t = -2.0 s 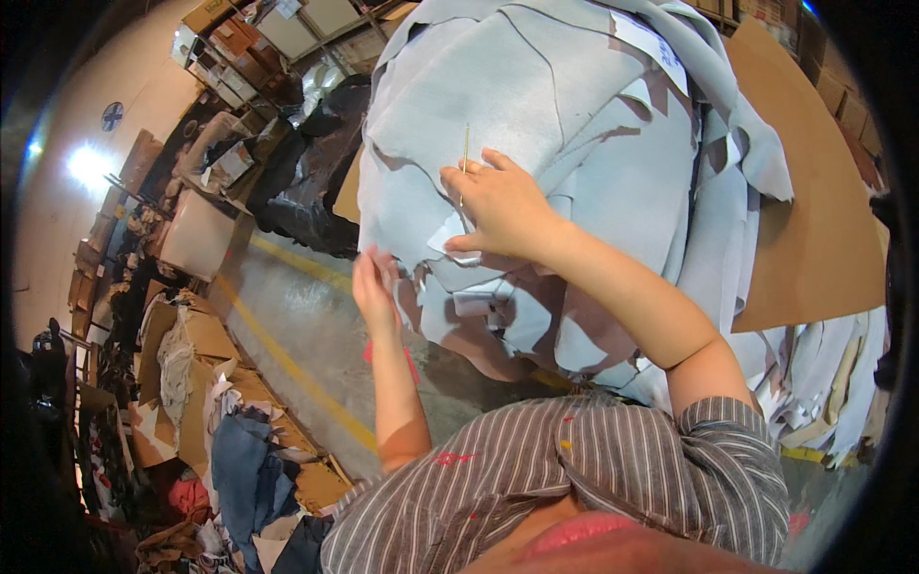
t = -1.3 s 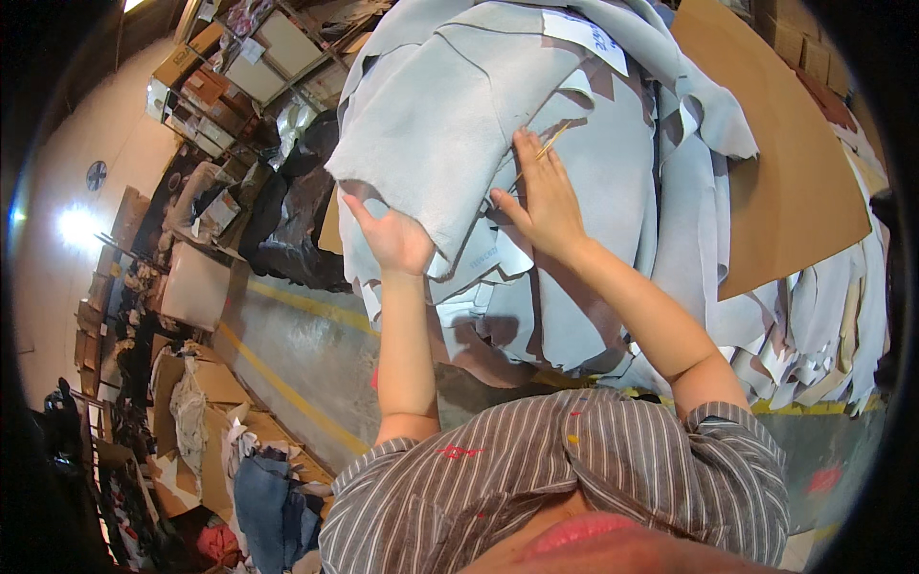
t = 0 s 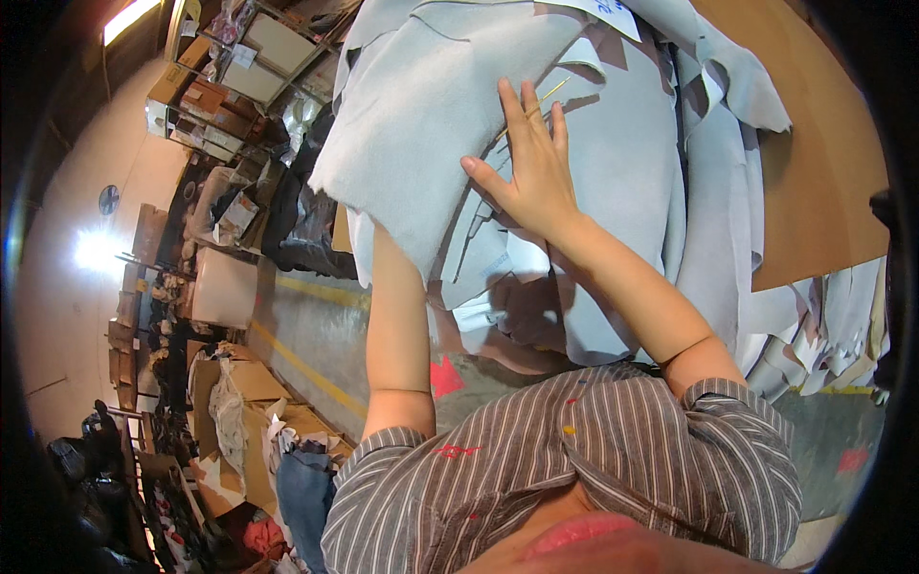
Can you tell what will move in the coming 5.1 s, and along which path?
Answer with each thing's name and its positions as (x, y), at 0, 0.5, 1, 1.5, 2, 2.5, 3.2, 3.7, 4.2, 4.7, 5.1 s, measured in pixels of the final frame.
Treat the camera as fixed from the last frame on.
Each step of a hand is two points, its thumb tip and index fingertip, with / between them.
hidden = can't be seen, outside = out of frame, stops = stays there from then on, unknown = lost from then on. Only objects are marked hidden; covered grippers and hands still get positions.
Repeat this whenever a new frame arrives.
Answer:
light gray leather hide: (424, 126) (420, 131) (423, 130) (423, 117) (502, 104) (584, 80) (604, 26) (549, 55) (449, 73) outside outside
thin wooden stick: (538, 103) (549, 121) (539, 110) (573, 82) (574, 88) (718, 85) hidden hidden hidden hidden hidden
left hand: (389, 128)/(412, 111) (407, 125)/(425, 107) (412, 130)/(425, 111) (399, 137)/(381, 115) (614, 173)/(595, 126) (580, 220)/(562, 170) (638, 146)/(634, 127) (398, 220)/(367, 209) (362, 160)/(331, 139) (546, 399)/(539, 398) (694, 373)/(687, 368)
right hand: (468, 182)/(509, 100) (477, 180)/(518, 102) (466, 196)/(488, 113) (517, 151)/(517, 80) (543, 185)/(529, 108) (689, 100)/(683, 81) (661, 118)/(671, 127) (653, 130)/(650, 115) (739, 340)/(733, 327) (765, 474)/(764, 469) (785, 488)/(779, 491)

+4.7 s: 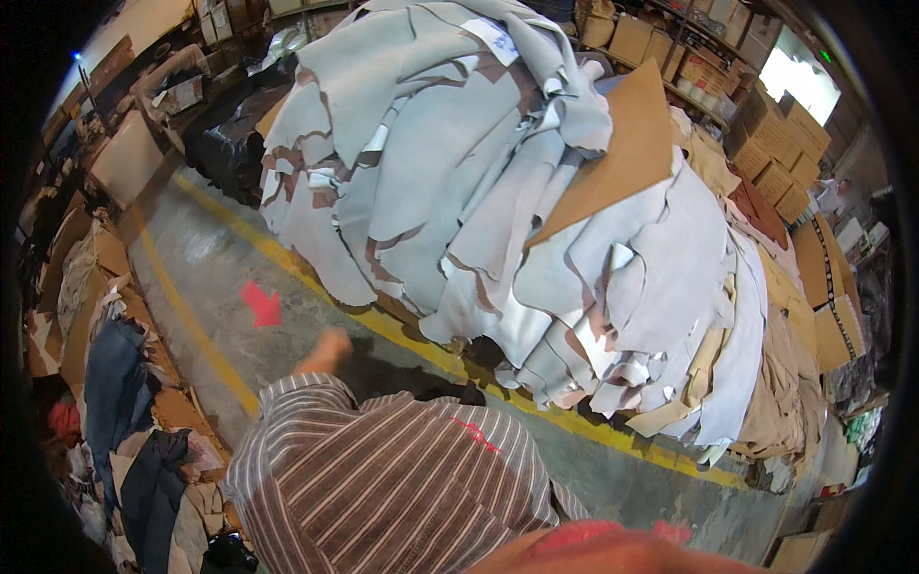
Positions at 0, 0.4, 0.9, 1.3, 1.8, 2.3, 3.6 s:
left hand: (340, 323)/(336, 324) (479, 357)/(474, 354) (701, 483)/(702, 477) (625, 485)/(619, 479) (734, 485)/(732, 480) (738, 480)/(734, 477) unknown
right hand: (540, 466)/(540, 465) (571, 505)/(566, 510) outside outside outside (738, 562)/(735, 562) outside

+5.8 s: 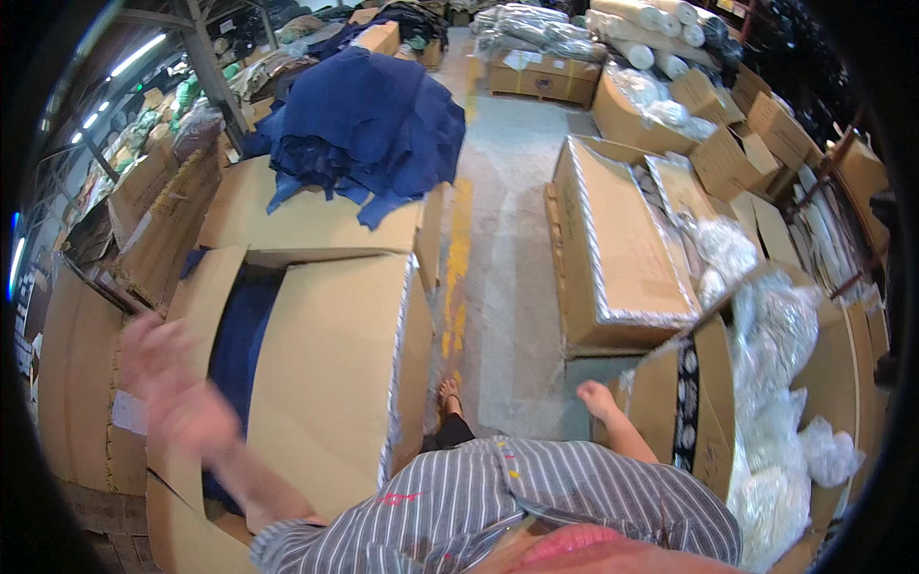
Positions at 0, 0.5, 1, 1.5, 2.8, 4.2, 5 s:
left hand: (183, 397)/(183, 348) (465, 275)/(463, 268) (482, 193)/(475, 195) (502, 119)/(501, 121) (375, 81)/(370, 84) (250, 131)/(252, 135) (227, 105)/(227, 110)
right hand: (580, 396)/(581, 396) (566, 361)/(568, 367) (593, 242)/(594, 246) (565, 178)/(565, 183) (450, 71)/(452, 72) (271, 58)/(271, 59) (260, 69)/(262, 69)

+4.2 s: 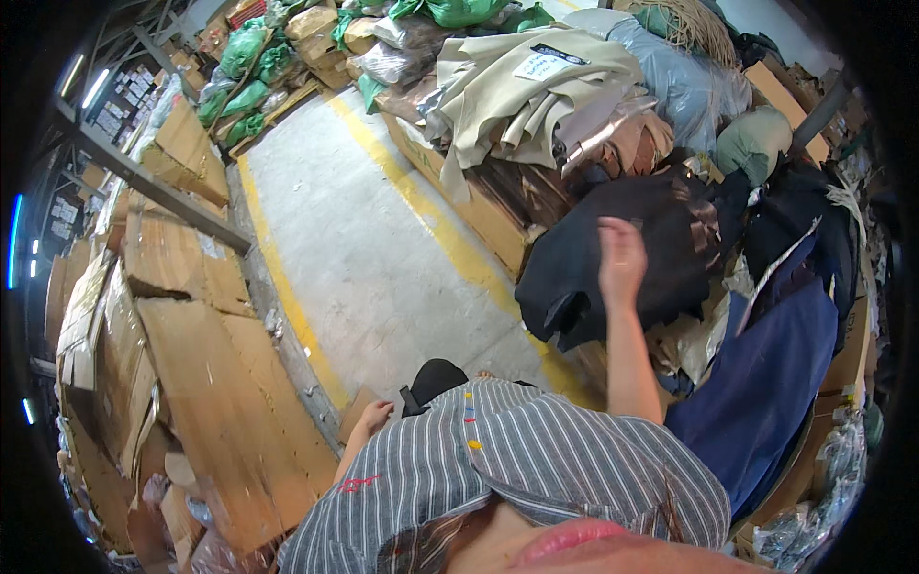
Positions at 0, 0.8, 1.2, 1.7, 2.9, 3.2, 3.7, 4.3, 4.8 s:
white paper label with blue handwriting: (541, 66) (541, 66) (541, 66) (541, 66) (555, 56) (559, 59) (557, 66) (581, 50) (613, 56)
black printed seal tape strip: (559, 55) (559, 55) (559, 55) (563, 64) (581, 48) (585, 56) (586, 54) (629, 78) (678, 108)
left hand: (392, 402)/(393, 405) (412, 131)/(410, 140) (487, 76)/(486, 87) (541, 64)/(535, 71) (587, 66)/(586, 66) (579, 67)/(577, 64) (568, 58)/(563, 59) (583, 54)/(581, 55) (591, 61)/(589, 61)
right hand: (609, 235)/(607, 228) (557, 113)/(563, 112) (567, 84)/(583, 81) (565, 90)/(586, 90) (592, 69)/(593, 74) (591, 62)/(594, 71) (608, 60)/(605, 65) (648, 63)/(647, 68) (683, 97)/(684, 102)

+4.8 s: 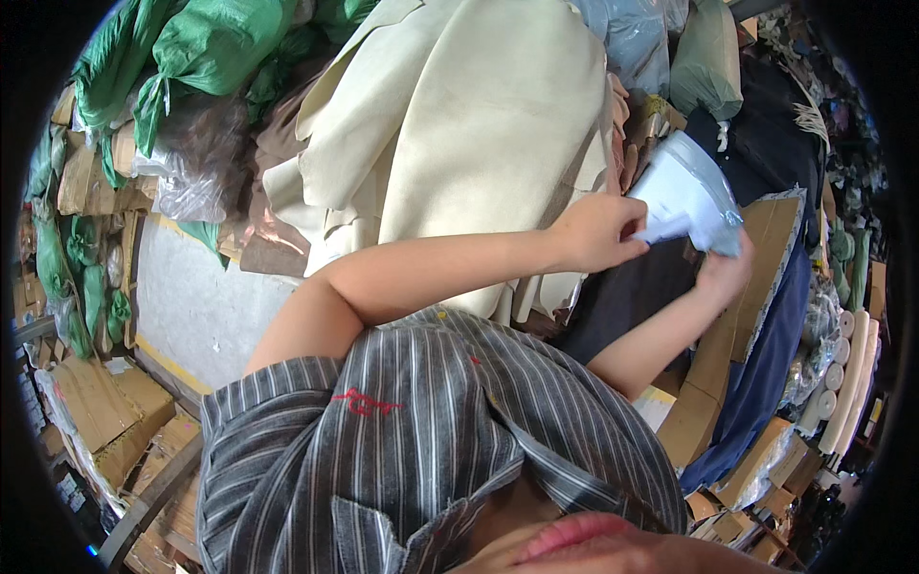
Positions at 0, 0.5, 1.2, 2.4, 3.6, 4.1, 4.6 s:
thin wooden stick: hidden hidden hidden hidden hidden (645, 310) (458, 308)
white paper label with blue handwriting: (672, 201) (586, 281) (433, 263) (462, 209) (409, 189) (432, 168) (478, 172)
black printed seal tape strip: (711, 189) (693, 274) (560, 258) (491, 276) (480, 268) (541, 270) (484, 237)
left hand: (643, 249)/(633, 232) (591, 262)/(592, 247) (433, 225)/(448, 225) (353, 184)/(421, 208) (461, 249)/(469, 245) (435, 260)/(446, 247) (427, 236)/(450, 220)
right hand: (744, 235)/(738, 229) (731, 294)/(725, 280) (638, 249)/(602, 228) (511, 271)/(508, 267) (503, 278)/(500, 277) (601, 295)/(596, 284) (406, 323)/(412, 305)

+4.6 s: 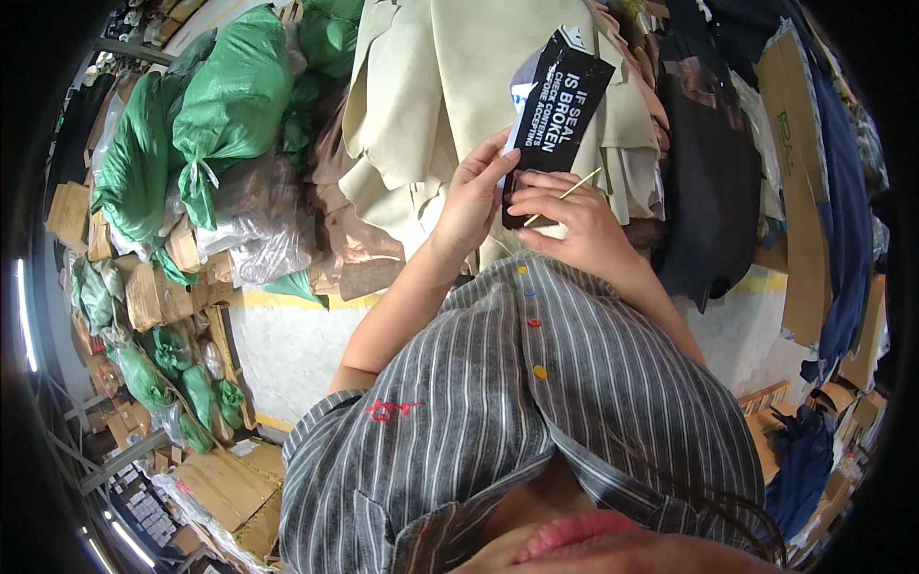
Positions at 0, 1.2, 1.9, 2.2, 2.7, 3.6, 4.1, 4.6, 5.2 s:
thin wooden stick: (564, 195) hidden (701, 112) (714, 149) (738, 138) (776, 121) (777, 158) hidden hidden
white paper label with blue handwriting: (524, 93) (563, 108) (558, 102) (567, 91) (447, 51) (484, 141) (477, 108) (477, 108) (489, 111)
black printed seal tape strip: (557, 118) (580, 153) (588, 163) (609, 158) (660, 171) (638, 143) (687, 223) (647, 229) (641, 230)
left hand: (511, 150)/(522, 136) (557, 104)/(559, 113) (554, 78)/(546, 93) (551, 64)/(543, 79) (434, 34)/(443, 46) (464, 64)/(473, 69) (444, 103)/(417, 106) (464, 123)/(438, 120) (479, 119)/(444, 111)
right hand: (526, 230)/(524, 210) (607, 102)/(598, 100) (612, 152)/(623, 152) (615, 184)/(628, 178) (689, 226)/(702, 221) (710, 111)/(710, 90) (740, 154)/(730, 147) (648, 176)/(639, 161) (601, 167)/(593, 166)

